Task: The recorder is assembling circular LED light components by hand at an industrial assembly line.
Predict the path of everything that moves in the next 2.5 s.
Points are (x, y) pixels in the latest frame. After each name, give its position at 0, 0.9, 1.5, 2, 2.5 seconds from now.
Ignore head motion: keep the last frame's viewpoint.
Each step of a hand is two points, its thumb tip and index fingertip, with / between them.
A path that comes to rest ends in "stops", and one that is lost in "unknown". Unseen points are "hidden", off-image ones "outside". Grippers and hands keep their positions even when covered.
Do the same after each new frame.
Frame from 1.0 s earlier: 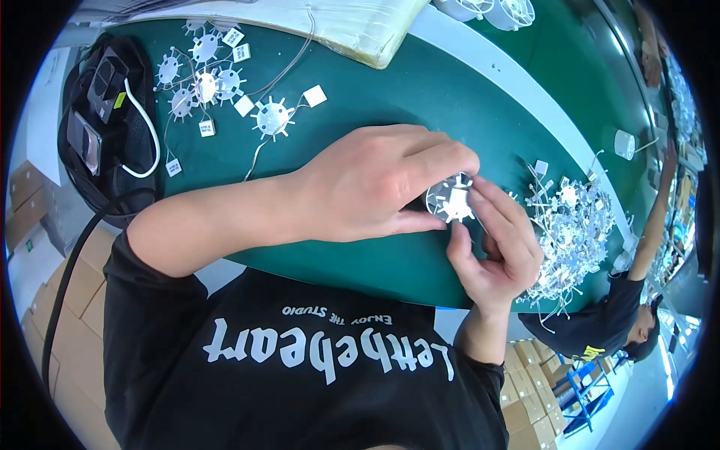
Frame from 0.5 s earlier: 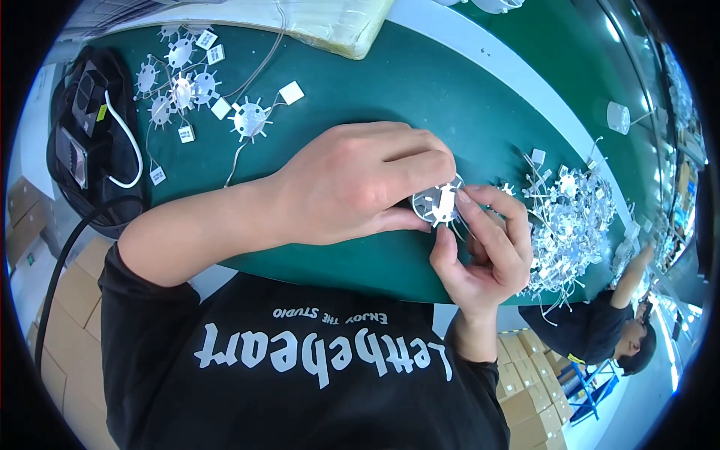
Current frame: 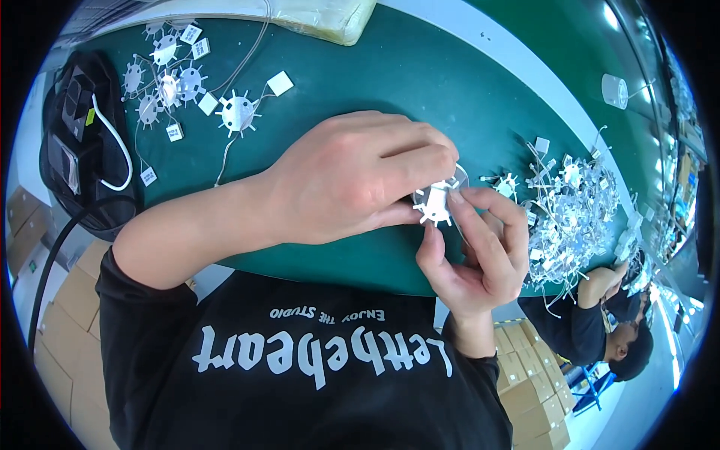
round white LED light assembly: (440, 192) (438, 192) (457, 201) hidden hidden
left hand: (420, 212)/(439, 177) (420, 216)/(449, 175) (437, 231)/(467, 187) (448, 161)/(459, 71) (436, 218)/(457, 189)
right hand: (434, 222)/(454, 192) (453, 213)/(459, 205) (458, 217)/(479, 166) unknown

